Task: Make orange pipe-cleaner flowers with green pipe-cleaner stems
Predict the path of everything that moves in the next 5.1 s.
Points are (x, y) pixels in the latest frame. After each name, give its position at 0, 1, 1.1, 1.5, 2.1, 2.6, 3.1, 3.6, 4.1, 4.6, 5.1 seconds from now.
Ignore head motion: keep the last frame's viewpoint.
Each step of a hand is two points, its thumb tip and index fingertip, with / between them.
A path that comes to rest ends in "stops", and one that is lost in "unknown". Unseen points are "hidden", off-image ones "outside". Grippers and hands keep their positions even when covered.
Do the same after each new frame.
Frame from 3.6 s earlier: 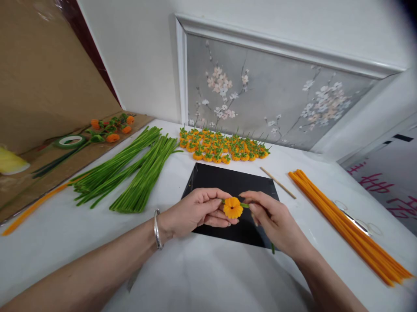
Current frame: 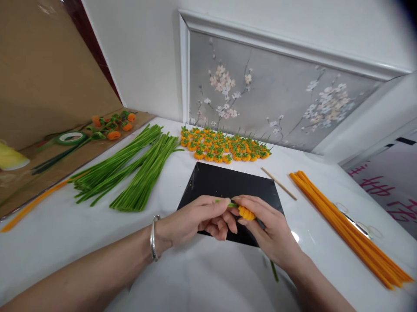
orange pipe-cleaner flower with green stem: (245, 212) (243, 222) (244, 218) (242, 217) (231, 212) (231, 219) (228, 229) (225, 231) (228, 219) (230, 221) (230, 212)
left hand: (236, 207)/(239, 225) (236, 221)/(240, 229) (238, 224)/(241, 226) (237, 222)/(235, 236) (235, 214)/(238, 216) (246, 236)/(242, 210) (238, 218)/(238, 233) (235, 229)/(230, 243) (231, 193)/(231, 214) (239, 214)/(239, 226) (234, 200)/(231, 203)
right hand: (243, 216)/(232, 202) (244, 226)/(238, 215) (243, 226)/(238, 214) (239, 221)/(240, 212) (237, 222)/(243, 200) (244, 216)/(235, 213) (252, 206)/(245, 210) (251, 206)/(248, 210) (236, 220)/(230, 226) (255, 201)/(239, 205) (242, 215)/(231, 218)

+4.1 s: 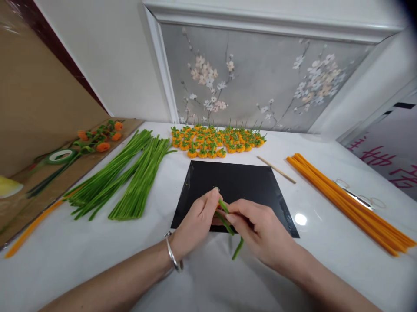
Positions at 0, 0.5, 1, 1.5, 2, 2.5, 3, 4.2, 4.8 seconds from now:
orange pipe-cleaner flower with green stem: (223, 215) (225, 217) (225, 208) (231, 205) (230, 208) (232, 209) (230, 202) (228, 208) (223, 203)
left hand: (222, 189)/(226, 209) (234, 208)/(236, 220) (227, 195)/(226, 198) (232, 207)/(229, 205) (229, 210)/(232, 208) (230, 208)/(239, 209) (229, 202)/(229, 192) (235, 211)/(235, 197) (227, 209)/(231, 198)
right hand: (232, 215)/(225, 222) (246, 193)/(233, 199) (237, 209)/(226, 214) (238, 210)/(231, 207) (238, 205)/(230, 204) (238, 205)/(231, 201) (241, 205)/(231, 207) (243, 204)/(230, 208) (236, 212)/(224, 215)

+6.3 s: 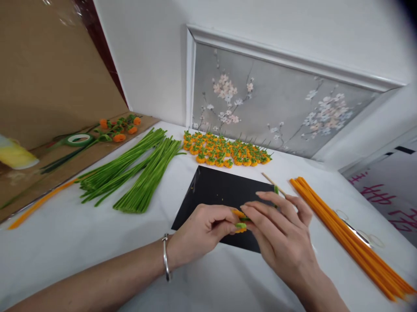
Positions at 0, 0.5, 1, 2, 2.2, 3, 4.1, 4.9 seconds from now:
orange pipe-cleaner flower with green stem: (240, 221) (234, 214) (232, 216) (234, 214) (233, 209) (235, 208) (234, 207) (240, 211)
left hand: (237, 224)/(241, 235) (232, 209)/(237, 216) (232, 207)/(234, 215) (236, 204)/(242, 207) (238, 210)/(246, 208) (230, 215)/(242, 201) (221, 211)/(236, 200) (235, 219)/(239, 202)
right hand: (251, 217)/(244, 213) (247, 223)/(241, 226) (239, 222)/(238, 222) (249, 219)/(240, 220) (246, 218)/(241, 213) (241, 220)/(233, 214) (237, 224)/(235, 201) (244, 218)/(238, 204)

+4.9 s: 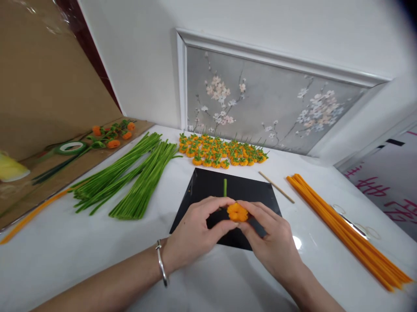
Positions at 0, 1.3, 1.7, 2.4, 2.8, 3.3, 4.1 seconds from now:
left hand: (232, 221)/(236, 203) (236, 219)/(242, 206) (241, 232)/(248, 219) (234, 225)/(244, 208) (234, 225)/(246, 214) (231, 218)/(233, 198) (229, 212)/(235, 212)
right hand: (242, 219)/(235, 205) (241, 215)/(237, 216) (238, 219)/(238, 219) (240, 214)/(233, 213) (237, 214)/(235, 215) (243, 209)/(241, 210) (237, 211)/(234, 213)

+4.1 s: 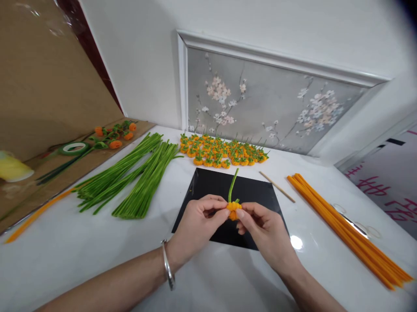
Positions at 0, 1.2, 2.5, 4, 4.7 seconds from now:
left hand: (230, 210)/(236, 211) (235, 220)/(242, 218) (234, 215)/(240, 203) (232, 205)/(233, 194) (240, 213)/(237, 209)
right hand: (239, 210)/(235, 212) (241, 210)/(240, 208) (245, 216)/(243, 202) (248, 212)/(247, 197) (242, 214)/(237, 208)

